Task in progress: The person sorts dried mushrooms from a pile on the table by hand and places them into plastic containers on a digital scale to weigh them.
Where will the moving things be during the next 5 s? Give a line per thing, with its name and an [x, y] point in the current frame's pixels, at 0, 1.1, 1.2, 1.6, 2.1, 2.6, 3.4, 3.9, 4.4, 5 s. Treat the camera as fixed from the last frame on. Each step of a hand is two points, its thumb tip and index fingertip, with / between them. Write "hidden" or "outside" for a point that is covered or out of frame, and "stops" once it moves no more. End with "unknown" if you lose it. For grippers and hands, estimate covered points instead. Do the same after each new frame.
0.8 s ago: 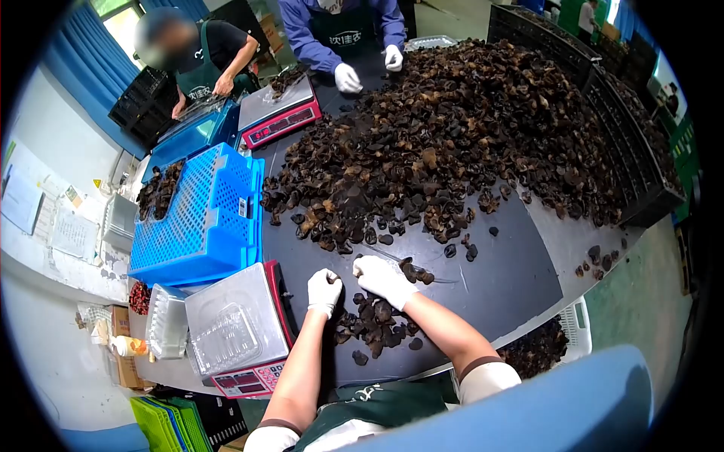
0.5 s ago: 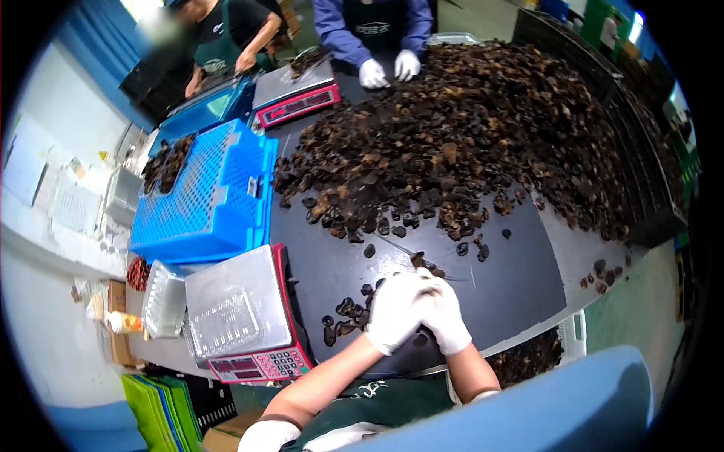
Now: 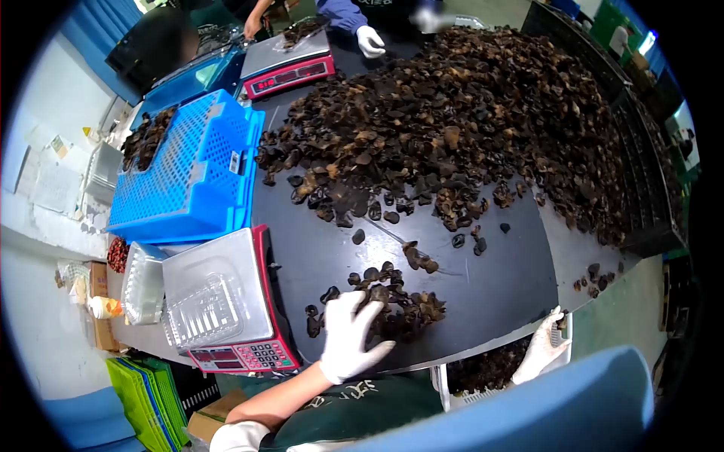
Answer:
large handful of dried mushrooms: [385, 305] [386, 315] [382, 312] [403, 272] [296, 268] [224, 303] [218, 299] stops
small handful of dried mushrooms: hidden hidden hidden [267, 312] [219, 306] [200, 298] hidden hidden hidden hidden
left hand: [388, 346]/[378, 304] [382, 345]/[380, 309] [375, 331]/[377, 303] [280, 309]/[271, 295] [226, 308]/[217, 292] [213, 310]/[191, 276] [222, 318]/[183, 283] [289, 304]/[278, 278] [378, 275]/[380, 265] [173, 314]/[167, 304]
right hand: [571, 331]/[558, 309] [388, 347]/[379, 315] [388, 328]/[377, 305] [395, 263]/[391, 257] [264, 271]/[258, 256] [224, 325]/[197, 281] [340, 284]/[335, 264] [406, 303]/[405, 301] [427, 275]/[428, 271] [327, 233]/[320, 226]

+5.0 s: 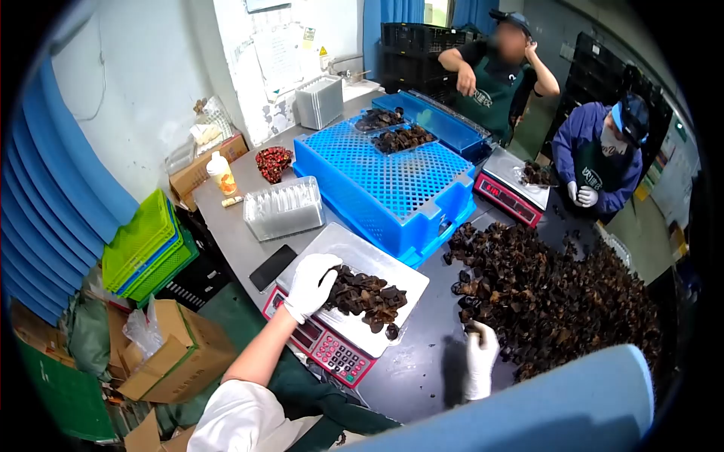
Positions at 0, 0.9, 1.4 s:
left hand: [334, 274]/[338, 264] [274, 258]/[281, 252] [311, 290]/[310, 275]
right hand: [474, 333]/[475, 325] [423, 333]/[429, 315] [370, 306]/[376, 289]

